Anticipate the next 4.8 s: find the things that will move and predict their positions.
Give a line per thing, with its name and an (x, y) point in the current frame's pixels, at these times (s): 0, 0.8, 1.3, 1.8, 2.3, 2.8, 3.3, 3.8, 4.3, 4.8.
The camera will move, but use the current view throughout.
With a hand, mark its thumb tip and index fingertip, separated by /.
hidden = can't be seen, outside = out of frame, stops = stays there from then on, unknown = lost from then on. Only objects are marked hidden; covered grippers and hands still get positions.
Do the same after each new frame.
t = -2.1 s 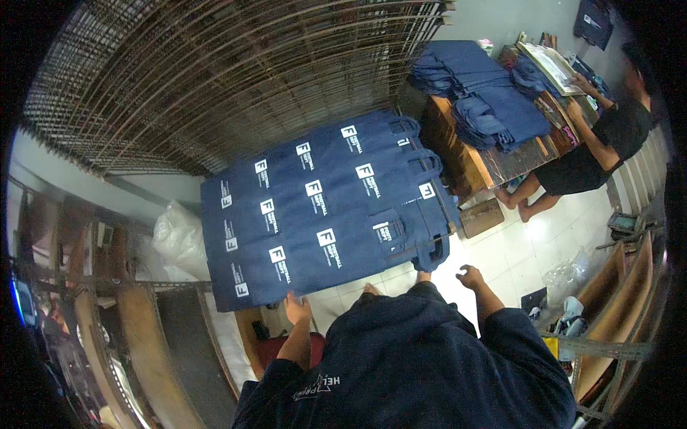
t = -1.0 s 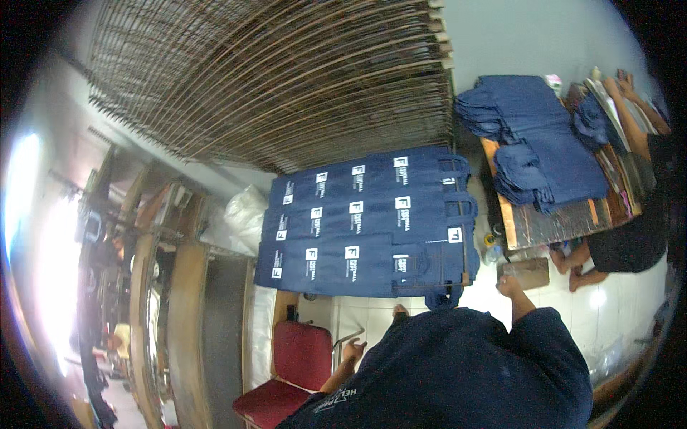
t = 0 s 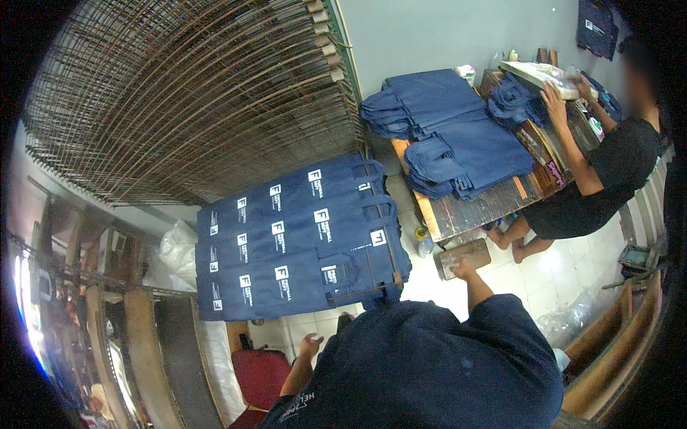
navy tote bag with white logo: hidden (536, 94) (536, 94) (536, 94) (490, 125) (476, 157) (421, 189) (366, 175) (313, 177) (296, 284)
left hand: (323, 337)/(315, 333) (323, 340)/(317, 335) (307, 365)/(299, 361) (312, 355)/(303, 351) (311, 354)/(302, 351) (335, 260)/(330, 251) (323, 190)/(360, 180) (328, 147)/(366, 146) (264, 159)/(305, 150) (272, 287)/(267, 275)
right hand: (449, 269)/(455, 261) (512, 167)/(504, 173) (518, 158)/(505, 161) (524, 155)/(507, 157) (477, 146)/(486, 143) (480, 147)/(462, 113) (517, 183)/(473, 134) (473, 226)/(475, 210) (406, 304)/(400, 294) (395, 296)/(399, 272)

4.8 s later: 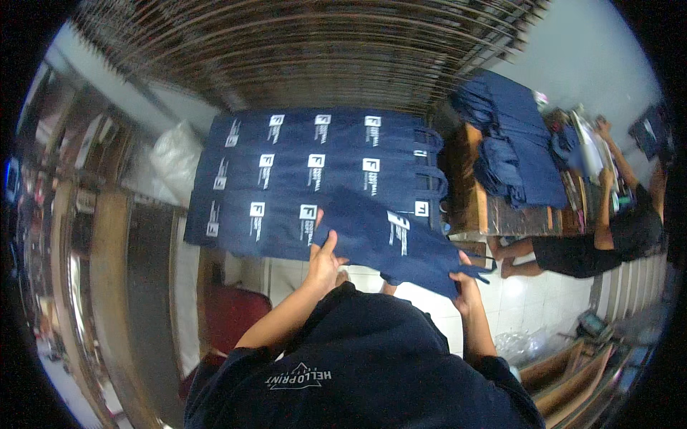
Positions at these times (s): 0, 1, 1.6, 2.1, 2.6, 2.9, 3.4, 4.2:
navy tote bag with white logo: (391, 238) (363, 231) stops
navy tote bag with white logo: hidden hidden hidden hidden (542, 146) (542, 146) (539, 141) (484, 188)
left hand: (333, 231)/(322, 214) (325, 261)/(318, 251) (325, 262)/(317, 255) (320, 261)/(311, 253) (301, 298)/(293, 292) (294, 314)/(284, 307) (292, 336)/(279, 330) (422, 190)/(440, 202)
right hand: (453, 274)/(456, 251) (443, 245)/(449, 241) (446, 246)/(450, 240) (446, 252)/(453, 250) (512, 220)/(513, 220) (528, 181)/(530, 186) (535, 158)/(532, 161) (536, 203)/(533, 184)

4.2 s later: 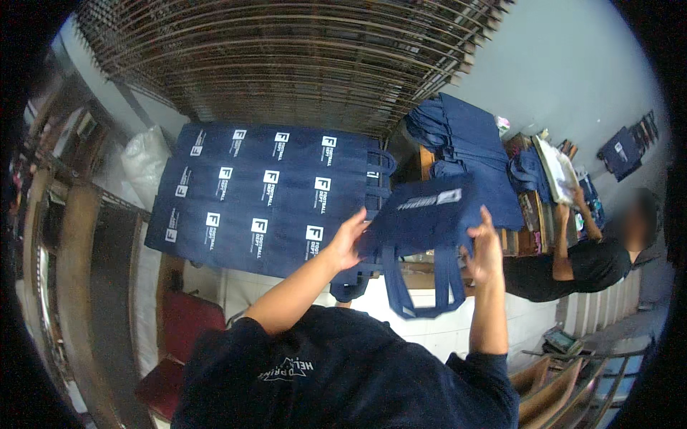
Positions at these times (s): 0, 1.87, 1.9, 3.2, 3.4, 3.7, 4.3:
navy tote bag with white logo: (423, 211) (365, 174) (364, 174) (365, 168) stops
left hand: (362, 210)/(382, 223) (277, 354)/(258, 348) (277, 352)/(259, 347) (283, 318)/(268, 307) (283, 312)/(268, 298) (268, 327)/(254, 314) (293, 303)/(282, 291)
right hand: (477, 227)/(478, 208) (388, 201)/(391, 189) (388, 201)/(391, 189) (504, 218)/(491, 217) (496, 199)/(485, 206) (484, 194)/(495, 206) (502, 191)/(504, 191)

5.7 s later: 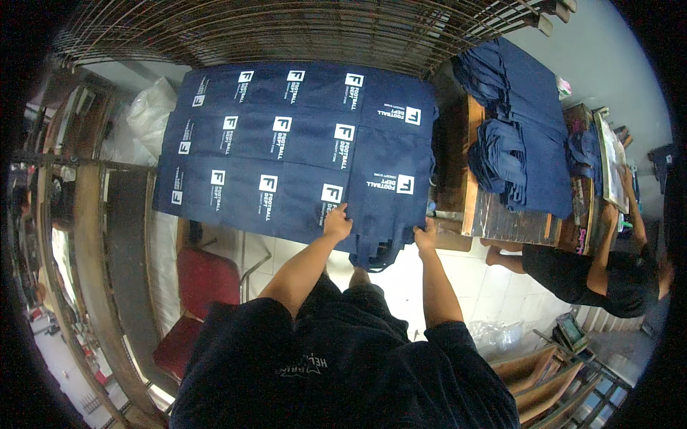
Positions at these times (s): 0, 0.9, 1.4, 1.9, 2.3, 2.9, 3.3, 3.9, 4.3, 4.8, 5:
navy tote bag with white logo: hidden hidden hidden hidden (618, 172) (537, 136) (552, 132) (459, 226) (250, 223) (169, 160) (134, 113)
wire mesh drying rack tray: hidden hidden hidden outside outside (296, 140) (292, 147) (285, 143) stops
left hand: (350, 220)/(345, 203) (345, 222)/(344, 208) (345, 215)/(337, 198) outside outside (282, 219)/(290, 220) (297, 221)/(309, 228) (411, 189)/(412, 181) (263, 196)/(258, 182) (155, 152)/(154, 135) (114, 143)/(112, 140)
right hand: (416, 227)/(421, 217) (418, 235)/(427, 225) (420, 241)/(432, 233) (410, 316)/(418, 308) (522, 223)/(522, 217) (528, 156)/(525, 159) (561, 149)/(560, 150) (441, 201)/(446, 193) (394, 228)/(366, 226) (265, 154)/(266, 124) (209, 122)/(214, 95)

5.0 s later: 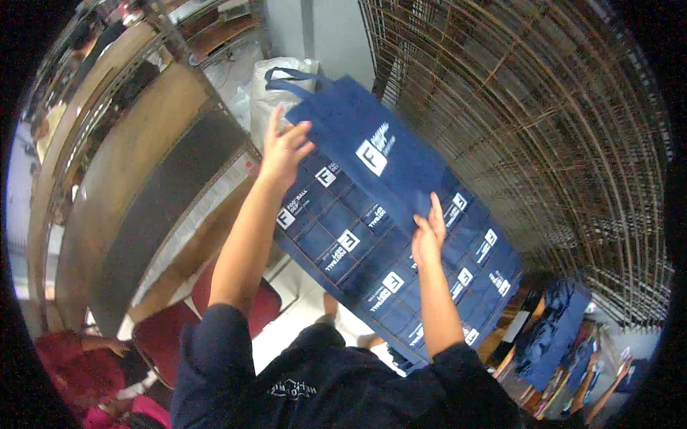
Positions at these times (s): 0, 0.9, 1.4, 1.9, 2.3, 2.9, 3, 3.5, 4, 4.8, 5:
navy tote bag with white logo: (378, 150) (373, 132) stops
navy tote bag with white logo: hidden hidden hidden hidden hidden hidden hidden (589, 384) (589, 384) (568, 360) (571, 382)
left hand: (298, 133)/(283, 115) (256, 327)/(247, 320) (253, 331)/(246, 322) (263, 321)/(257, 312) (277, 289)/(276, 277) outside unknown
right hand: (415, 221)/(431, 195) (392, 172)/(404, 162) (390, 172)/(403, 163) (386, 196)/(397, 186) (454, 293)/(462, 286) (455, 375)/(460, 367) (465, 385)/(470, 376) (546, 388)/(545, 381) (550, 375)/(542, 366) (552, 351)/(553, 353) (568, 373)/(578, 364)

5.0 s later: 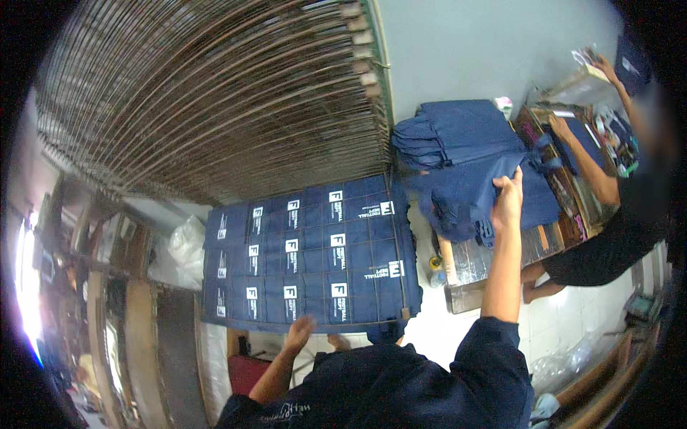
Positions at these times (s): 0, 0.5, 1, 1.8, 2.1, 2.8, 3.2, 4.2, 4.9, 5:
navy tote bag with white logo: (478, 188) (388, 282) (267, 260) (216, 284) (205, 245) (240, 229) (241, 226) (242, 224) (247, 222) (247, 222)
left hand: (311, 326)/(310, 321) (343, 243)/(400, 239) (257, 235)/(284, 222) (234, 289)/(237, 285) (217, 252)/(219, 250) (246, 245)/(245, 246) (245, 246)/(239, 250) (242, 245)/(231, 248) (272, 309)/(264, 303) (277, 313)/(269, 307)
right hand: (493, 181)/(505, 157) (493, 262)/(453, 204) (457, 246)/(451, 247) (306, 261)/(308, 248) (282, 206)/(278, 210) (309, 202)/(313, 196) (309, 198)/(315, 189) (311, 207)/(322, 197) (433, 279)/(442, 270) (441, 269)/(451, 262)

